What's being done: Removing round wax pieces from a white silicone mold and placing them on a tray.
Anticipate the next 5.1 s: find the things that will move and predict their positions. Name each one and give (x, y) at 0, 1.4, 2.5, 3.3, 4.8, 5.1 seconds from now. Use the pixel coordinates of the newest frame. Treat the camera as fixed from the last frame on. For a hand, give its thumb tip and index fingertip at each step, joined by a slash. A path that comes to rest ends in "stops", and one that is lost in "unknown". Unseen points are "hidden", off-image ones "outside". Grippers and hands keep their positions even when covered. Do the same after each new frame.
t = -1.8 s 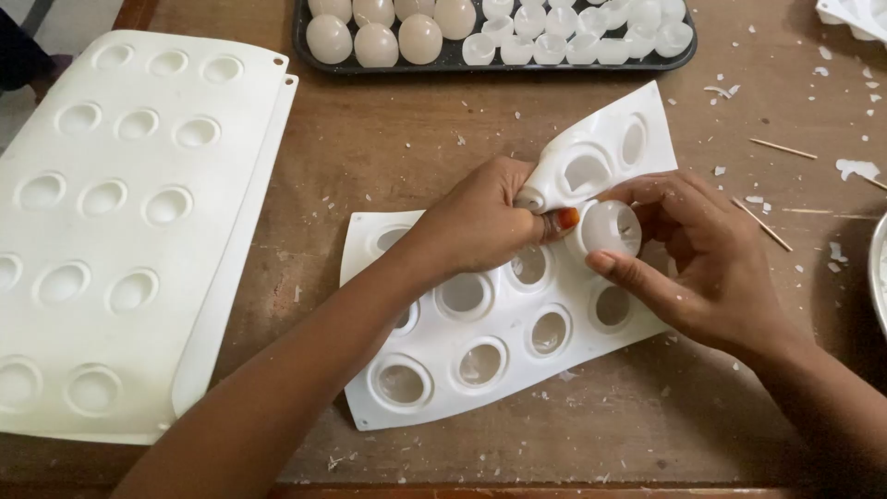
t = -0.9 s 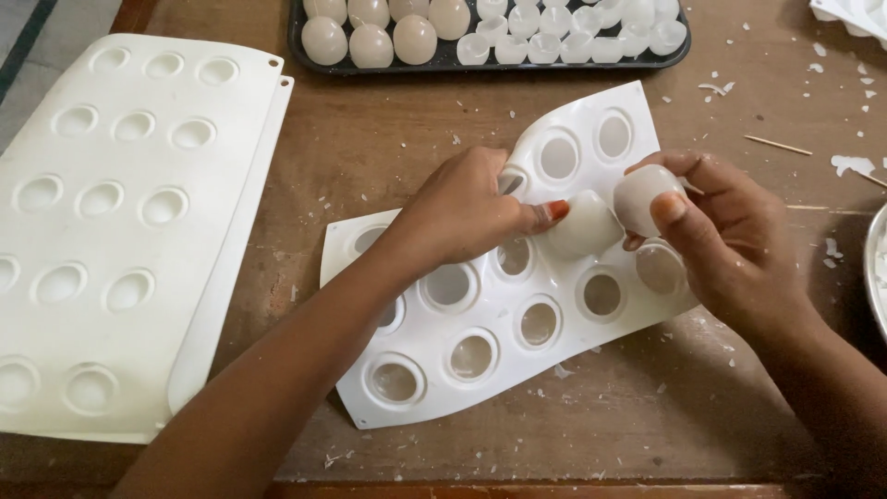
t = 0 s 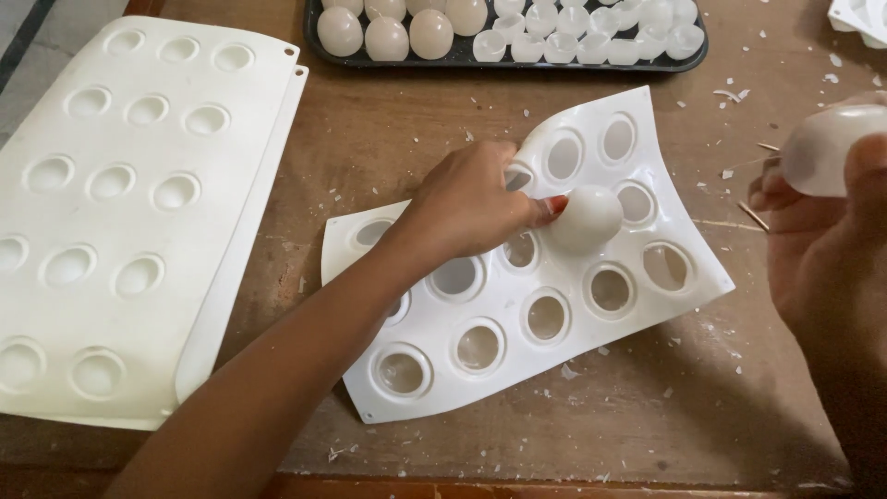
white silicone mold with round cavities: (520, 270) (568, 266) (561, 260) (569, 262) (528, 212) (536, 215)
round translucent wax piece: (520, 249) hidden hidden hidden (528, 201) (536, 204)
left hand: (568, 214)/(520, 189) (544, 156)/(547, 138) (593, 250)/(551, 124) (608, 264)/(545, 146) (467, 124)/(453, 90) (525, 156)/(505, 122)
right hand: (859, 173)/(807, 184) (699, 256)/(672, 200) (698, 270)/(699, 249) (723, 267)/(713, 234) (692, 212)/(708, 217) (714, 179)/(737, 175)

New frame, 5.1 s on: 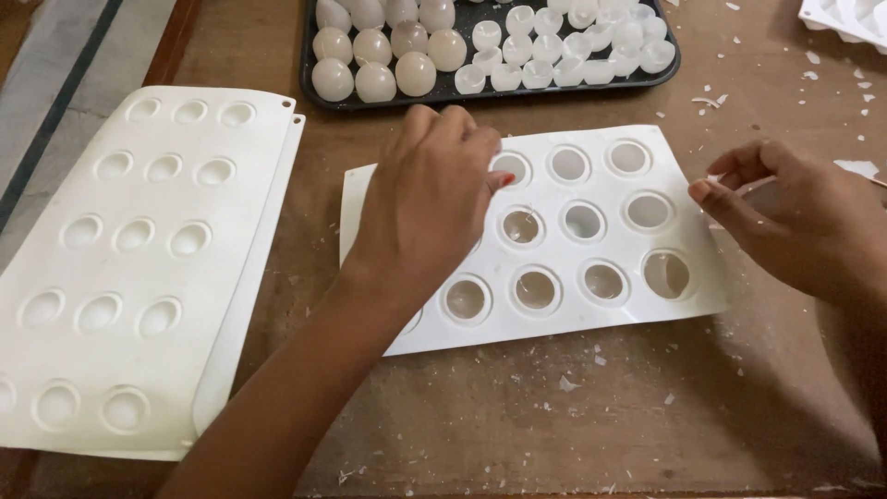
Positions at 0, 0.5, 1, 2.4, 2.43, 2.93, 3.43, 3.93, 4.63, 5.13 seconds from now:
white silicone mold with round cavities: (524, 236) (517, 207) stops
round translucent wax piece: hidden (674, 219) (594, 268) (590, 265) (590, 266) (579, 260) (536, 242) (547, 254) (576, 275) (588, 284)
round translucent wax piece: (521, 226) (519, 213) (517, 196) stops
left hand: (508, 182)/(487, 152) (539, 207)/(539, 200) (588, 276)/(570, 226) (589, 286)/(592, 239) (590, 286)/(593, 239) (592, 285)/(585, 232) (565, 284)/(551, 209) (572, 296)/(562, 213) (580, 307)/(586, 240) (608, 318)/(588, 247)
right hand: (702, 188)/(727, 182) (645, 249)/(650, 204) (591, 313)/(582, 240) (615, 325)/(641, 259) (610, 321)/(637, 257) (602, 306)/(619, 267) unknown

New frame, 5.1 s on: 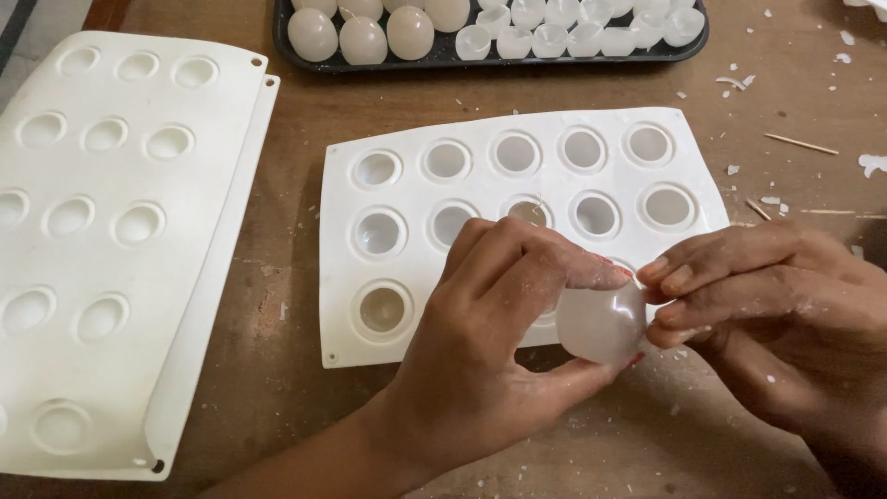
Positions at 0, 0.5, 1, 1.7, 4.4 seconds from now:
round translucent wax piece: (600, 317) (624, 331) (602, 298) (606, 294) hidden
left hand: (623, 363)/(611, 285) (658, 409)/(616, 286) (641, 366)/(601, 261) (644, 365)/(605, 257) (395, 223)/(392, 200)
right hand: (651, 324)/(673, 318) (693, 301)/(701, 298) (705, 264)/(685, 247) (688, 282)/(659, 308) (565, 48)/(568, 34)

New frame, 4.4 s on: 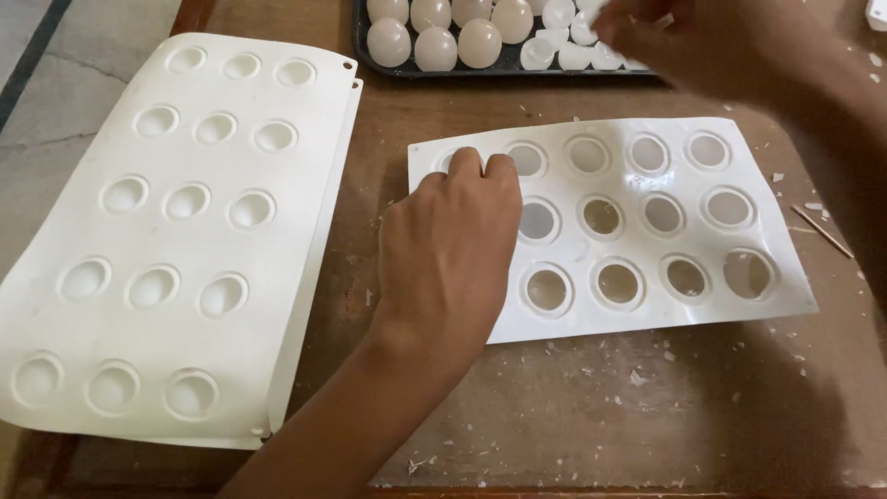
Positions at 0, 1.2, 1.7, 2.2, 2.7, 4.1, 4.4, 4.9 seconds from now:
white silicone mold with round cavities: (601, 225) (605, 247) (600, 255) (636, 271) (633, 271) (627, 270) (622, 271) (615, 272)
round translucent wax piece: (601, 215) (606, 231) (613, 234) (663, 246) (655, 241) (664, 253) (660, 256) (656, 265)
left hand: (476, 218)/(475, 197) (606, 261)/(526, 178) (622, 237)/(571, 240) (683, 216)/(617, 216) (657, 193)/(602, 226) (660, 174)/(655, 207) (654, 180)/(655, 203) (638, 197)/(642, 213)
right hand: (625, 64)/(626, 51) (617, 288)/(632, 182) (607, 287)/(651, 217) (619, 295)/(626, 239) (613, 299)/(643, 246) (640, 293)/(632, 272) (634, 300)/(626, 270) (632, 307)/(624, 273)

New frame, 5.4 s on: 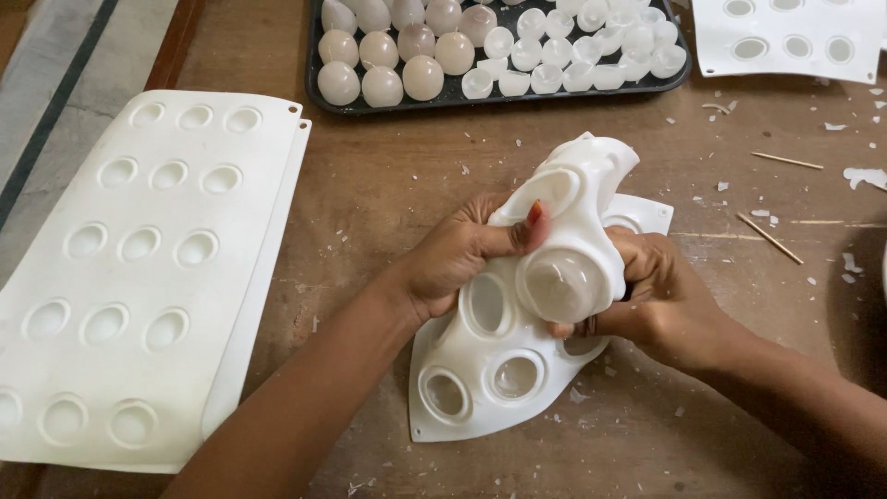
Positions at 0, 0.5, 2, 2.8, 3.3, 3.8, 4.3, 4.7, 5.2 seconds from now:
white silicone mold with round cavities: (524, 291) (525, 294) (510, 273) (511, 271) (509, 272) (516, 261) (531, 269) (530, 261) (519, 253)
round translucent wax piece: (563, 284) (562, 291) (555, 249) (580, 239) (591, 237) (666, 145) (662, 160) (695, 156) (663, 168)
left hand: (543, 216)/(561, 230) (537, 233)/(550, 230) (534, 202)/(517, 219) (516, 205)/(483, 214) (519, 211)/(478, 214) (508, 210)/(460, 206) (539, 260)/(465, 210) (514, 256)/(450, 188) (488, 226)/(459, 159)
right hand: (572, 328)/(558, 292) (587, 335)/(568, 298) (538, 302)/(573, 200) (554, 277)/(582, 196) (580, 265)/(606, 189) (694, 129)/(664, 150) (678, 132)/(651, 173) (707, 131)/(673, 164) (682, 137)/(649, 187)

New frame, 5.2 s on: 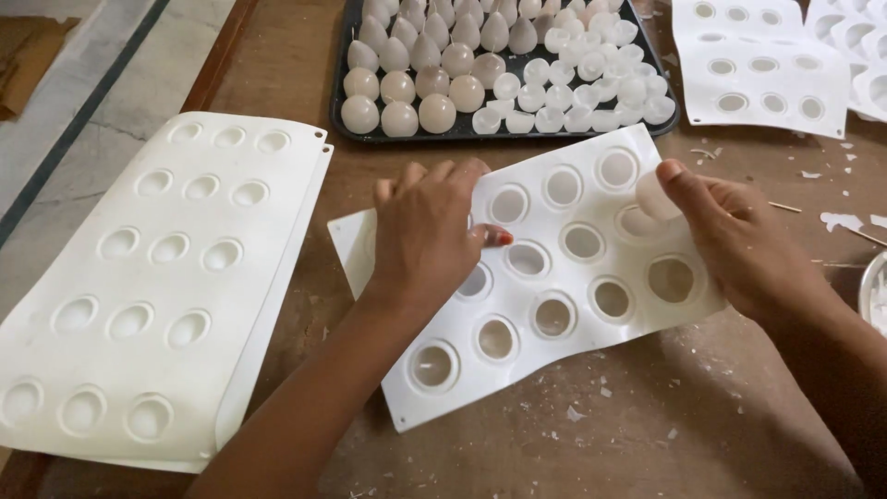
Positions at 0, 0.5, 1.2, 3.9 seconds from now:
white silicone mold with round cavities: (527, 263) (515, 253) (498, 239) (500, 266)
round translucent wax piece: (661, 194) (568, 205) (484, 162) (485, 194)
left hand: (500, 236)/(478, 173) (483, 215)/(474, 160) (476, 197)/(469, 200) (505, 220)/(475, 175)
right hand: (680, 167)/(647, 212) (539, 226)/(583, 205) (495, 206)/(538, 191) unknown

